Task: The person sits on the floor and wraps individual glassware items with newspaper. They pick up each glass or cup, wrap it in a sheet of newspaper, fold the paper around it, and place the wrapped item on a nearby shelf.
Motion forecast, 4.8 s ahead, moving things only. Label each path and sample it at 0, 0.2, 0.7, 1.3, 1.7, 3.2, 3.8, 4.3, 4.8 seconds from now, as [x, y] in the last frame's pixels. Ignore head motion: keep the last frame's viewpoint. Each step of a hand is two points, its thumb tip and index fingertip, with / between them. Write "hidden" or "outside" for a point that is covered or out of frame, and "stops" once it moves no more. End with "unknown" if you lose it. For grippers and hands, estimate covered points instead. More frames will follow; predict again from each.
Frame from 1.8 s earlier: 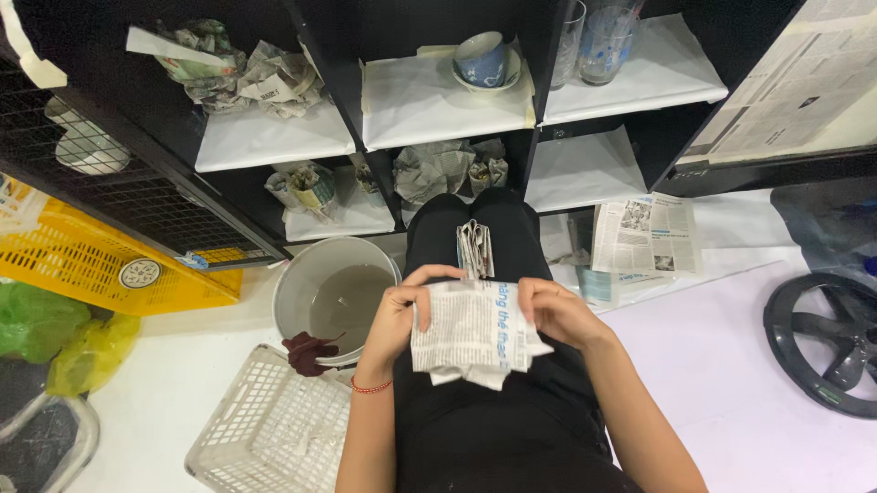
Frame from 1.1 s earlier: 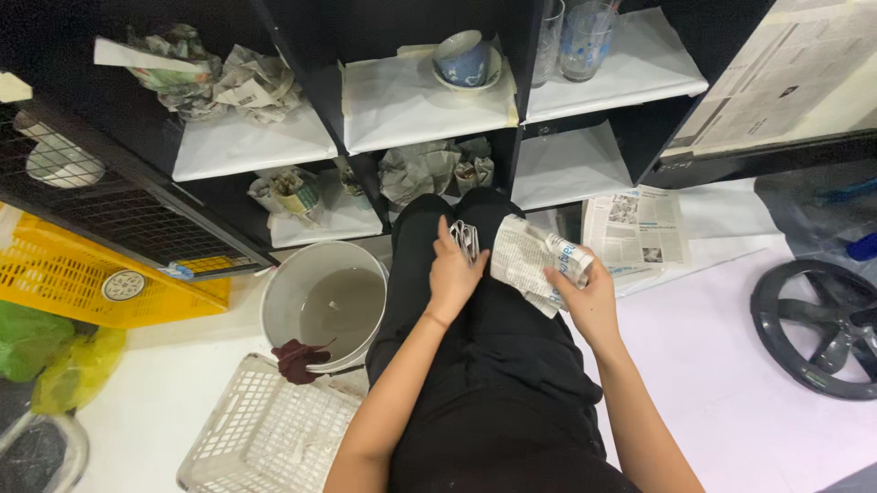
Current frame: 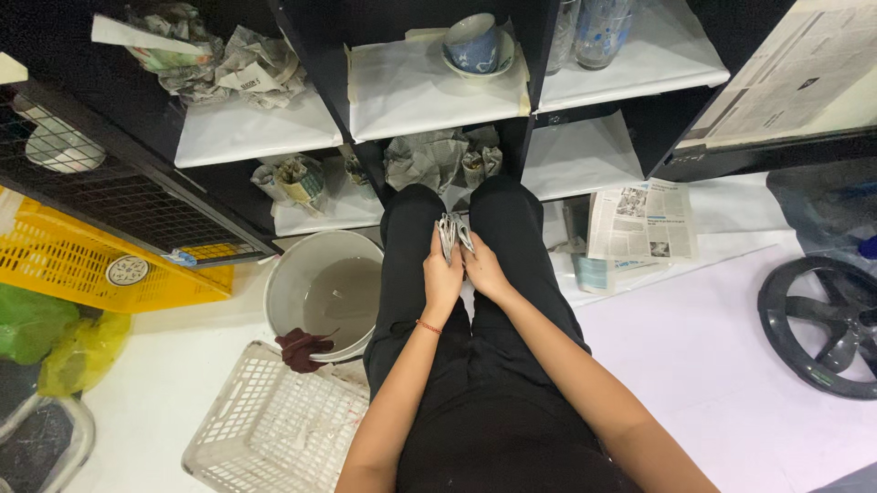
stack of folded newspapers: [449, 237] [462, 236] [459, 256] stops
newspaper sheet with dark photo: hidden hidden hidden hidden hidden [296, 169] [406, 208] [437, 215] [346, 202]
left hand: [456, 245]/[438, 222] [463, 249]/[450, 222] [431, 230]/[432, 205] [303, 91]/[284, 44] [310, 96]/[283, 43] [290, 191]/[278, 175] [389, 229]/[376, 215] [409, 237]/[391, 244] [316, 218]/[314, 223]
right hand: [467, 245]/[464, 238] [469, 240]/[464, 229] [447, 236]/[444, 207] [331, 161]/[322, 125] [322, 111]/[314, 92] [332, 199]/[332, 167] [441, 240]/[429, 208] [499, 215]/[477, 205] [513, 222]/[497, 205]

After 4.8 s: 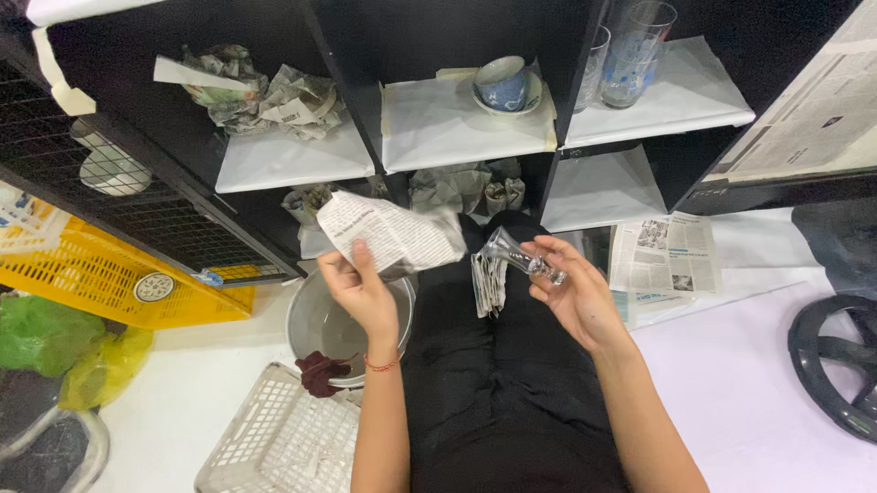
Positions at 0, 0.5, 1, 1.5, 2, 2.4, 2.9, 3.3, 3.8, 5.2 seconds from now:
newspaper sheet with dark photo: [389, 233] [438, 281] [445, 260] [442, 264] [458, 300] [475, 273] [417, 296] [473, 273] [542, 242] [530, 265]
small clear stemmed glass: [521, 256] [473, 170] [453, 105] stops
left hand: [361, 247]/[358, 252] [459, 226]/[444, 172] [459, 189]/[437, 138] [467, 196]/[446, 142] [456, 201]/[445, 179] [389, 204]/[400, 194] [342, 204]/[349, 194] [383, 218]/[388, 187] [523, 257]/[521, 240] [520, 278]/[518, 262]
right hand: [552, 256]/[534, 238] [464, 163]/[460, 158] [450, 134]/[460, 112] [463, 148]/[477, 109] [473, 275]/[468, 245] [500, 259]/[492, 239] [440, 305]/[432, 283] [493, 270]/[504, 256] [550, 262]/[551, 235] [544, 271]/[543, 257]

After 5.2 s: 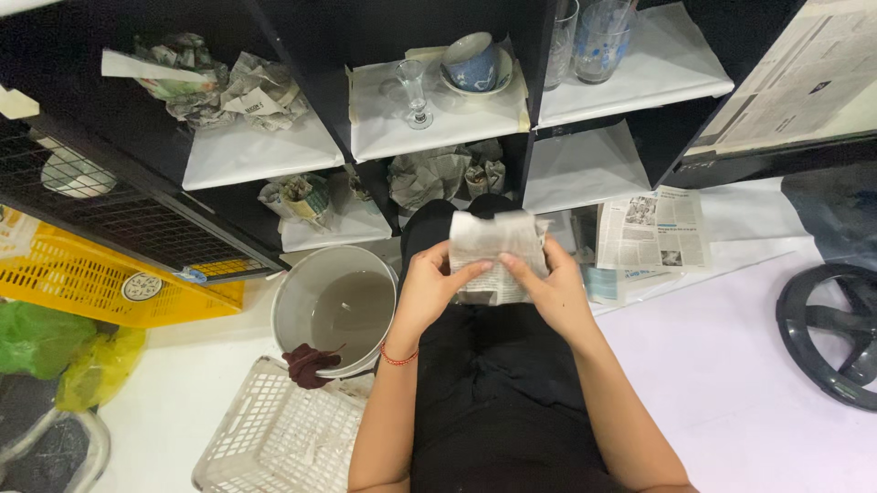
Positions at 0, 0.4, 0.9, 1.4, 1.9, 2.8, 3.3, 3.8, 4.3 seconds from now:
stack of folded newspapers: [461, 272] [461, 272] [459, 250] [441, 243] [432, 240] [446, 267] stops
newspaper sheet with dark photo: [495, 255] [526, 249] [519, 246] [466, 230] hidden hidden hidden hidden hidden
left hand: [485, 269]/[484, 252] [461, 234]/[428, 225] [454, 255]/[444, 225] [436, 252]/[437, 229] [437, 243]/[429, 235] [373, 220]/[376, 202] [270, 124]/[252, 93] [270, 115]/[263, 89] [307, 81]/[294, 43]
right hand: [508, 260]/[509, 245] [538, 238]/[551, 230] [535, 238]/[546, 229] [464, 241]/[472, 237] [435, 268]/[440, 244] [469, 236]/[469, 227] [314, 176]/[305, 135] [305, 132]/[280, 90] [298, 135]/[294, 72]

